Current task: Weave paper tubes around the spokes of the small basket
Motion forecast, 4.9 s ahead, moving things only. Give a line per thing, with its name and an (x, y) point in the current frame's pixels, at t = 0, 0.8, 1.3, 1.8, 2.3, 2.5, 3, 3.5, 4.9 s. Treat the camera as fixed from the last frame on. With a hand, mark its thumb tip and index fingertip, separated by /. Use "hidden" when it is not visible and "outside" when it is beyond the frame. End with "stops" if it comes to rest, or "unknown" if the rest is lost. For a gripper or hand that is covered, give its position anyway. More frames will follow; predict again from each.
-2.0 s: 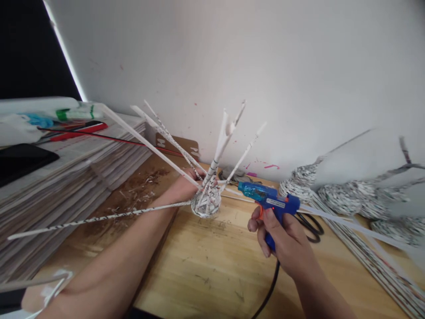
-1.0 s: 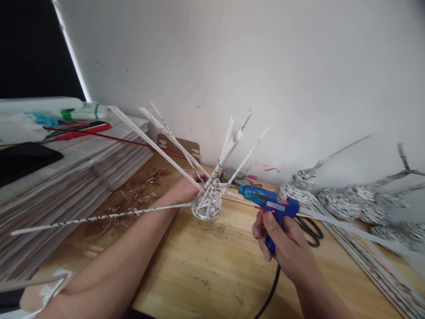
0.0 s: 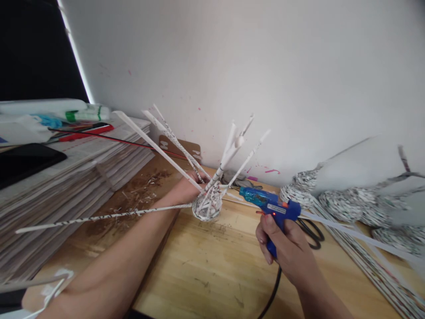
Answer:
small woven paper basket with spokes: (207, 206) (207, 205) (207, 206) (207, 208) (205, 205) (200, 196) (183, 184) (183, 188) (198, 199)
blue hot glue gun: (274, 207) (274, 207) (272, 208) (266, 213) (256, 217) (255, 214) (232, 207) (177, 204) (178, 212)
long white paper tube: hidden hidden hidden (288, 220) (288, 220) (288, 220) (288, 220) (288, 220) (326, 206)
left hand: (216, 187)/(215, 188) (216, 187)/(215, 189) (218, 188)/(218, 189) (219, 190)/(218, 189) (216, 189)/(214, 190) (213, 181)/(208, 182) (195, 164)/(194, 162) (199, 166)/(195, 163) (214, 183)/(209, 183)
right hand: (261, 215)/(263, 239) (264, 213)/(254, 222) (260, 217)/(259, 233) (253, 220)/(254, 229) (248, 222)/(252, 224) (248, 220)/(253, 219) (230, 199)/(220, 220) (173, 194)/(176, 198) (251, 188)/(245, 188)

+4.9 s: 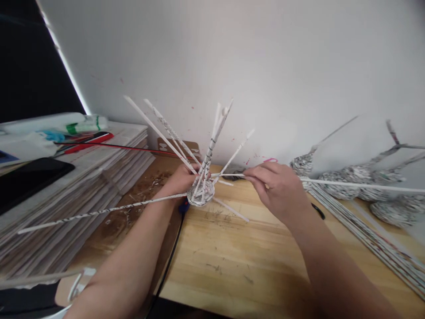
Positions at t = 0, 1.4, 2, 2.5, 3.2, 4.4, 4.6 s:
small woven paper basket with spokes: (201, 192) (206, 199) (208, 202) (208, 202) (220, 207) (212, 186) (217, 190)
long white paper tube: (312, 181) (317, 187) (317, 193) (318, 201) (326, 212) (302, 219) (307, 215)
left hand: (214, 176)/(210, 177) (217, 184)/(215, 182) (220, 187)/(219, 185) (219, 186)/(219, 186) (225, 189)/(227, 191) (208, 170)/(209, 175) (214, 176)/(216, 177)
right hand: (249, 176)/(244, 177) (242, 182)/(241, 185) (238, 185)/(236, 186) (237, 185)/(233, 186) (231, 188)/(229, 194) (218, 198)/(219, 188) (213, 197)/(218, 180)

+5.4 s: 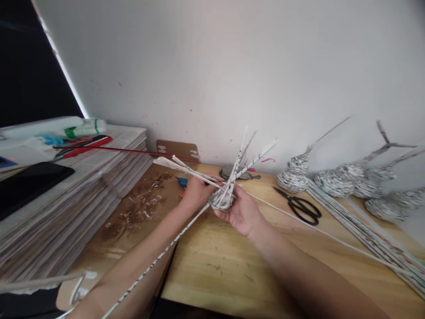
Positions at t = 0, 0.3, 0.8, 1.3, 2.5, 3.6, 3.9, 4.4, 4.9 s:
long white paper tube: (312, 228) (314, 230) (314, 224) (319, 213) (328, 166) (313, 185) (295, 197) (294, 189) (294, 187)
left hand: (220, 183)/(223, 182) (219, 183)/(223, 182) (220, 187)/(220, 188) (222, 186)/(219, 189) (221, 192)/(222, 192) (216, 186)/(216, 187) (215, 184)/(214, 185) (218, 185)/(219, 185) (221, 185)/(220, 185)
right hand: (233, 180)/(221, 186) (227, 187)/(220, 189) (224, 190)/(221, 189) (223, 189)/(222, 189) (220, 191)/(225, 191) (222, 196)/(220, 193) (223, 192)/(220, 192) (216, 203)/(218, 188) (233, 177)/(227, 187)

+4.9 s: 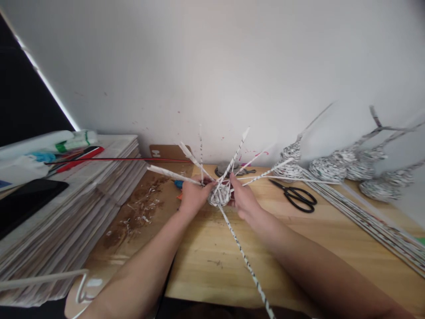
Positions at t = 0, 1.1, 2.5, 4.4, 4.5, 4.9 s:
long white paper tube: (286, 178) (296, 147) (295, 144) (294, 156) stops
left hand: (215, 183)/(214, 184) (220, 188)/(220, 186) (216, 192)/(218, 187) (216, 184)/(215, 185) stops
right hand: (226, 174)/(222, 184) (220, 186)/(221, 186) stops

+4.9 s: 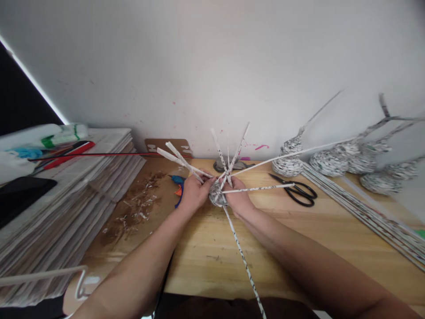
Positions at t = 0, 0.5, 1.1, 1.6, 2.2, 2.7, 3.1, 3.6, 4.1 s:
long white paper tube: (299, 152) (308, 142) (316, 156) (301, 162) (299, 154) (311, 171) (301, 168) (297, 165) (310, 151)
left hand: (215, 178)/(214, 180) (225, 183)/(217, 180) (223, 179)/(216, 177) (213, 174)/(210, 174) (221, 182)/(216, 181) unknown
right hand: (219, 179)/(219, 180) (219, 182)/(220, 181) (219, 178)/(219, 176) (219, 179)/(218, 180) (216, 177)/(219, 174) (218, 184)/(210, 164) (219, 177)/(216, 168) (227, 170)/(227, 162) (218, 181)/(217, 175)

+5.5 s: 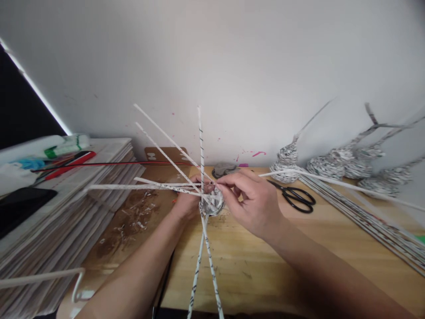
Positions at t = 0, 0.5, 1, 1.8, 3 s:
small woven paper basket with spokes: (212, 202) (205, 194) (199, 187) (197, 187) (204, 204)
long white paper tube: (319, 178) (295, 158) (283, 147) (284, 147) (258, 192)
right hand: (223, 186)/(216, 184) (223, 218)/(223, 220) (357, 222)/(356, 224) unknown

